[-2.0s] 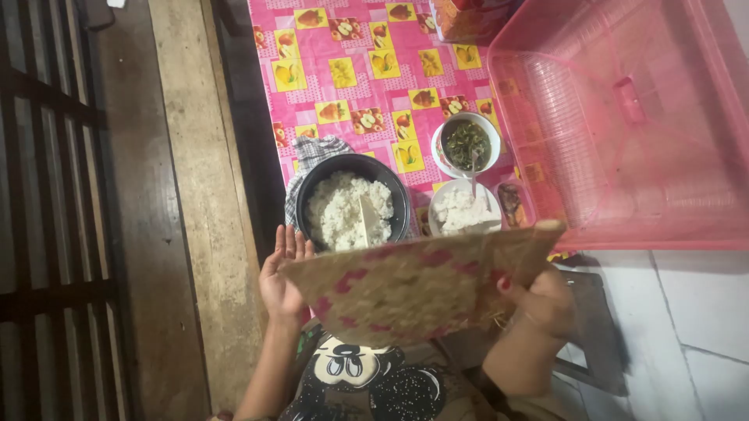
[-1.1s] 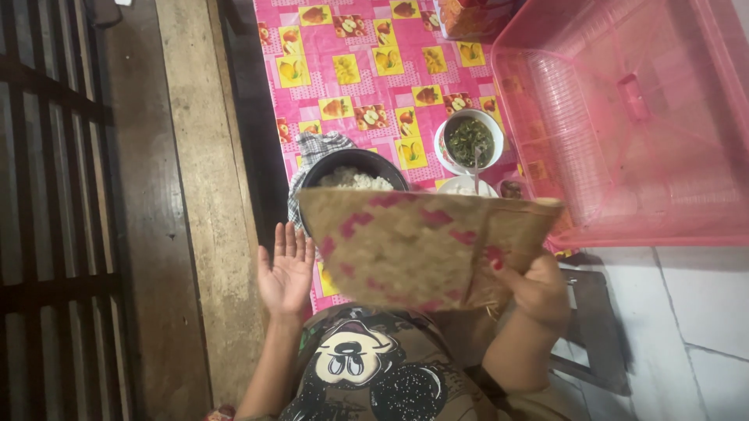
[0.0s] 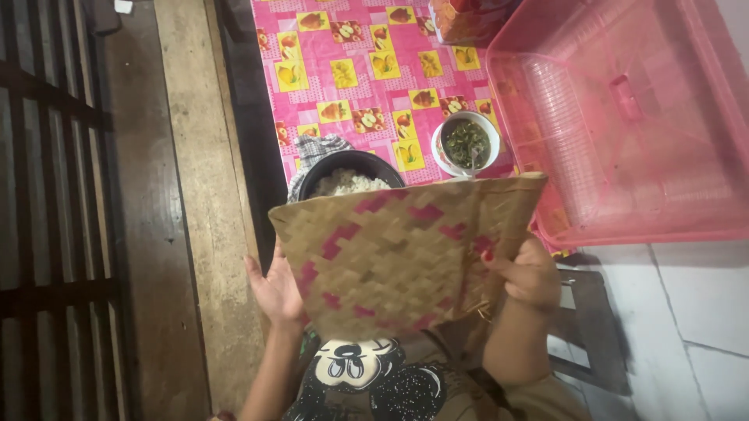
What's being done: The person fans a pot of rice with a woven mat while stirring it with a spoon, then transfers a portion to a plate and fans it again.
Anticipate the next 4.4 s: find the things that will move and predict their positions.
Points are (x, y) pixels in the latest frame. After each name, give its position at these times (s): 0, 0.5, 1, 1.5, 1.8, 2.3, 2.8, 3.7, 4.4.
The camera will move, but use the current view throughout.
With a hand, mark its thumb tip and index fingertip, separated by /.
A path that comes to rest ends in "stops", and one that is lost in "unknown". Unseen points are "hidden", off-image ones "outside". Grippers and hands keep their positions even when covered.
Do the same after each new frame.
woven bamboo hand fan: (400, 255) (534, 157) (402, 259) (530, 141) (493, 139) (430, 137) (421, 142) stops
white plastic rice spoon: (369, 224) (369, 224) (369, 224) (369, 224) (369, 224) hidden hidden (362, 212) (364, 176)
left hand: (244, 257)/(285, 226) (246, 256)/(283, 226) (247, 259)/(280, 230) (270, 244)/(299, 222) (295, 226)/(324, 206) (329, 204)/(356, 190) (331, 203)/(357, 189) (270, 229)/(286, 210) (276, 228)/(292, 212)
right hand: (489, 254)/(493, 241) (536, 218)/(554, 190) (491, 260)/(489, 232) (538, 192)/(561, 182) (515, 176)/(526, 164) (464, 156)/(464, 150) (441, 178)/(450, 166) (352, 245)/(367, 227) (382, 192)/(381, 187)

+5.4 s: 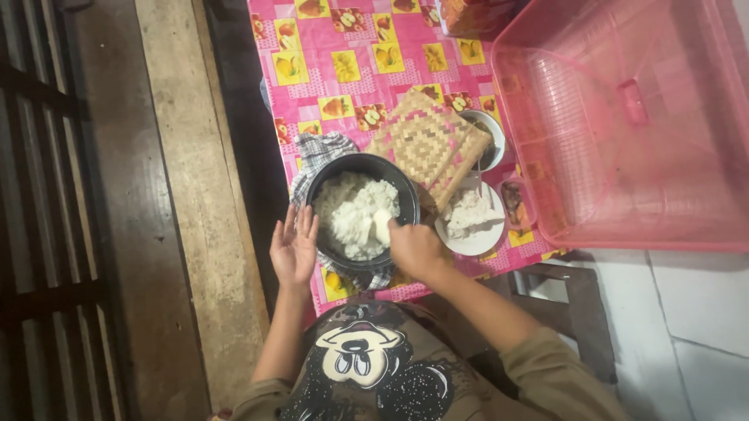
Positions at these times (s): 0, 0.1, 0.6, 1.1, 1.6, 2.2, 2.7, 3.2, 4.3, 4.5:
white plastic rice spoon: (383, 223) (389, 212) (373, 185) (368, 192) (364, 215) (382, 182) (389, 219) (392, 212) (370, 198) (382, 173)
right hand: (398, 235)/(396, 231) (404, 228)/(403, 223) (383, 190)/(388, 190) (372, 195)/(373, 197) (382, 229)/(382, 225) (388, 198)/(389, 194) (403, 226)/(404, 225) (386, 238)/(388, 240) (385, 195)/(388, 194) (399, 194)/(400, 192)

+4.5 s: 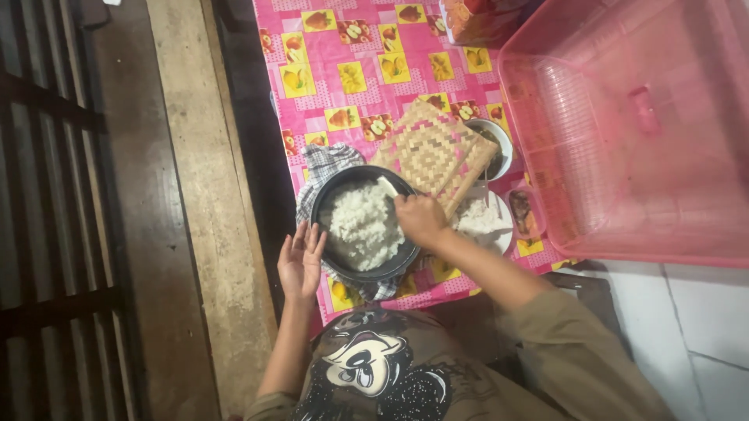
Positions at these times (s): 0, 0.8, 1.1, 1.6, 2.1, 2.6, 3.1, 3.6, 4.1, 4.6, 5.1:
white plastic rice spoon: (389, 188) (366, 251) (360, 256) (384, 240) (387, 222) (350, 196) (352, 219) (374, 214) (336, 194) (351, 226) (372, 182)
left hand: (286, 239)/(302, 226) (307, 238)/(307, 221) (308, 239)/(308, 223) (296, 240)/(305, 226) (295, 241)/(305, 227) (306, 250)/(302, 237) (309, 245)/(302, 233) (310, 248)/(306, 237) (314, 249)/(306, 236) (314, 252)/(305, 240) (293, 242)/(302, 229)
right hand: (406, 209)/(407, 207) (374, 241)/(381, 247) (368, 250)/(367, 255) (397, 237)/(400, 238) (411, 238)/(411, 235) (363, 200)/(363, 199) (359, 226)/(363, 225) (394, 215)/(396, 213) (337, 195)/(345, 192) (370, 238)/(371, 232) (391, 194)/(392, 193)

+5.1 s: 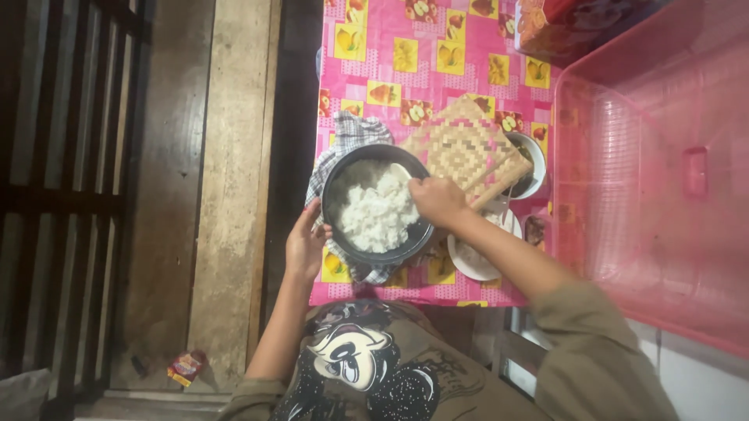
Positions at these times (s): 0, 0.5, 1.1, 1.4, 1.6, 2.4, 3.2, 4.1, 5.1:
white plastic rice spoon: (401, 174) (369, 176) (369, 218) (401, 219) (420, 193) (368, 192) (431, 208) (368, 193) (413, 238)
left hand: (307, 211)/(319, 201) (302, 217)/(320, 203) (294, 215)/(322, 204) (293, 210)/(321, 202) (313, 207)/(324, 198) (330, 209)/(328, 193) (330, 211)/(328, 196) stops
right hand: (417, 192)/(419, 190) (376, 179)/(382, 183) (382, 238)/(389, 242) (418, 240)/(419, 237) (432, 214)/(433, 211) (376, 205)/(381, 202) (425, 222)/(427, 224) (381, 216)/(384, 213) (423, 227)/(427, 225)

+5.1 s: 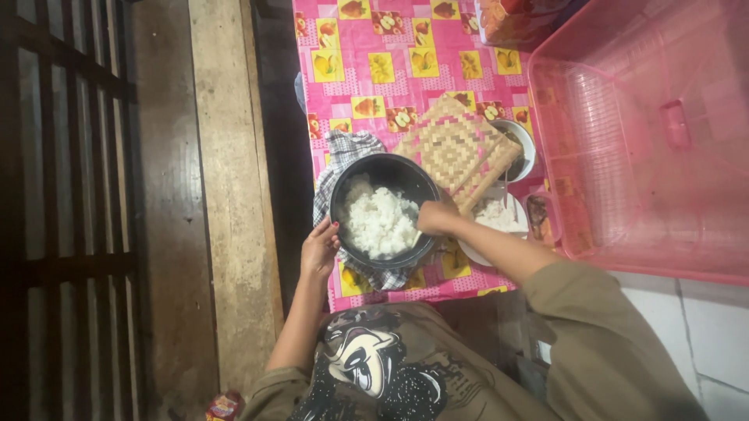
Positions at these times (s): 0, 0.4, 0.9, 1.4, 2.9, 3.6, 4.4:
white plastic rice spoon: (417, 235) (412, 231) (406, 227) (405, 201) hidden (344, 185) (371, 175)
black pot of rice: (385, 212) (385, 212) (385, 208) (378, 198) stops
left hand: (335, 226)/(332, 216) (337, 231)/(332, 215) (338, 233)/(332, 216) (339, 234)/(332, 215) (302, 223)/(308, 221) (315, 224)/(316, 215) (320, 224)/(319, 216)
right hand: (424, 222)/(427, 220) (401, 239)/(409, 240) (403, 229)/(414, 218) (402, 202)/(409, 192) (392, 237)/(395, 236) (351, 189)/(361, 187) (395, 183)/(390, 177)

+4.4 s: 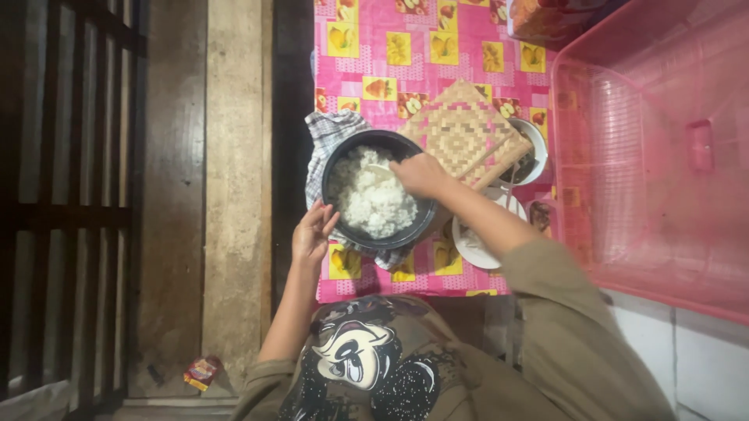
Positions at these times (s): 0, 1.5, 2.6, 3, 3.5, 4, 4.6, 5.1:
white plastic rice spoon: (379, 167) (380, 189) (404, 201) (411, 195) (393, 202) (358, 219) (386, 213) (363, 173)
right hand: (402, 178)/(398, 172) (403, 211)/(403, 208) (423, 200)/(429, 206) (407, 213)/(409, 215) (390, 220)/(394, 220) (366, 220)/(357, 222) (405, 220)/(395, 224) (383, 193)/(386, 193)

